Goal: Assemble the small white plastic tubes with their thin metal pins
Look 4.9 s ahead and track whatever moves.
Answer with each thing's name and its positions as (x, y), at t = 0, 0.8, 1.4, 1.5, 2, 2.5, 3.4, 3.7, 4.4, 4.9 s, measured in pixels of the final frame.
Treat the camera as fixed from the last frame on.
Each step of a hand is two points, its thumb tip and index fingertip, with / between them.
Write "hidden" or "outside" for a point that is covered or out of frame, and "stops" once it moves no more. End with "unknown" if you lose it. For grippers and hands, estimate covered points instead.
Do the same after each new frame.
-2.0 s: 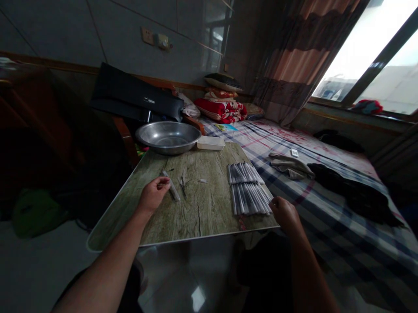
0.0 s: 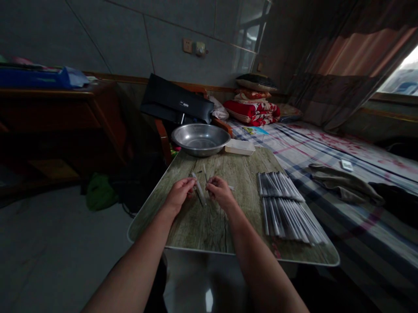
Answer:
translucent white plastic tube: (200, 192) (202, 189) (199, 186) (198, 189) (198, 192) (200, 191) (200, 192) (193, 186) (184, 184) (189, 189)
thin metal pin: (208, 182) (220, 180) (225, 176) (225, 176) (220, 178) (218, 180) (205, 177) hidden hidden hidden
left hand: (196, 181)/(197, 180) (203, 194)/(201, 196) (199, 189)/(198, 184) (197, 191)/(199, 186) (195, 195)/(198, 190) (198, 195)/(201, 192) (203, 197)/(205, 188) (196, 188)/(195, 176) (187, 180)/(179, 167) (193, 185)/(189, 169)
right hand: (206, 185)/(209, 185) (220, 178)/(220, 179) (224, 175)/(224, 177) (224, 175)/(224, 176) (221, 176)/(222, 177) (220, 178)/(220, 178) (221, 179)/(216, 174) (240, 176)/(239, 174) (205, 192)/(202, 189) (204, 175)/(200, 175)

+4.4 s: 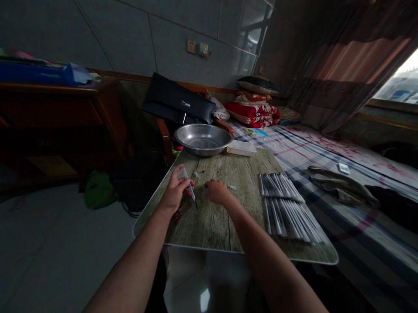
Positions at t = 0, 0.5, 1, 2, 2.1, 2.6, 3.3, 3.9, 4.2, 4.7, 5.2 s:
translucent white plastic tube: (189, 183) (194, 189) (201, 186) (204, 191) (204, 192) (205, 192) (205, 193) (205, 193) (205, 191) (190, 184) (186, 182)
small white end plug: (233, 188) (233, 188) (233, 188) (233, 188) (233, 188) (233, 188) (233, 188) (233, 188) (233, 188) (231, 186) (221, 186)
small dark metal tip: (202, 171) (205, 172) (213, 181) hidden hidden hidden hidden hidden hidden hidden hidden
left hand: (192, 180)/(184, 166) (198, 184)/(194, 168) (203, 191)/(206, 184) (204, 197)/(209, 191) (204, 197)/(209, 191) (203, 197)/(209, 192) (202, 196)/(208, 192) (202, 197)/(208, 192) (203, 194)/(207, 190) (191, 181)/(190, 179) (186, 179)/(183, 180)
right hand: (208, 192)/(205, 188) (207, 175)/(202, 175) (217, 181)/(215, 178) (211, 184)/(215, 193) (213, 182)/(217, 194) (212, 184)/(216, 194) (212, 187)/(212, 190) (211, 187)/(213, 192) (214, 183)/(214, 190) (233, 189)/(227, 186) (222, 181)/(225, 182)

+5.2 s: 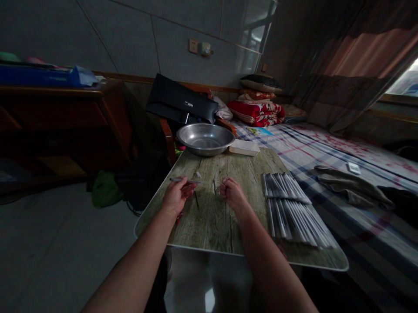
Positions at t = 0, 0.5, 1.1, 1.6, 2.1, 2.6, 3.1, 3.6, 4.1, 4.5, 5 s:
translucent white plastic tube: (187, 182) (195, 182) (197, 185) (198, 185) (200, 183) (216, 173) (224, 171) (233, 175) (233, 174) (226, 170) (254, 175)
small white end plug: (222, 186) (214, 184) (211, 188) hidden hidden hidden hidden hidden hidden hidden hidden
small translucent plastic cap: (199, 175) (199, 175) (199, 175) (199, 175) (199, 175) (199, 175) (199, 175) (199, 175) (211, 180) (212, 183) (212, 183)
left hand: (187, 179)/(184, 179) (193, 180)/(190, 179) (196, 181)/(195, 182) (197, 182)/(196, 183) (200, 181)/(199, 182) (198, 196)/(193, 199) (202, 186)/(204, 186) (196, 184)/(200, 174) (205, 189)/(212, 177) (204, 199)/(204, 194) (202, 198)/(203, 194)
right hand: (224, 181)/(226, 182) (215, 184)/(216, 185) (210, 188)/(210, 189) (211, 187)/(211, 190) (209, 189)/(209, 189) (222, 181)/(221, 179) (228, 180)/(226, 176) (230, 179)/(229, 179) (228, 180)/(229, 178) (219, 179)/(220, 179) (255, 189)/(253, 183)

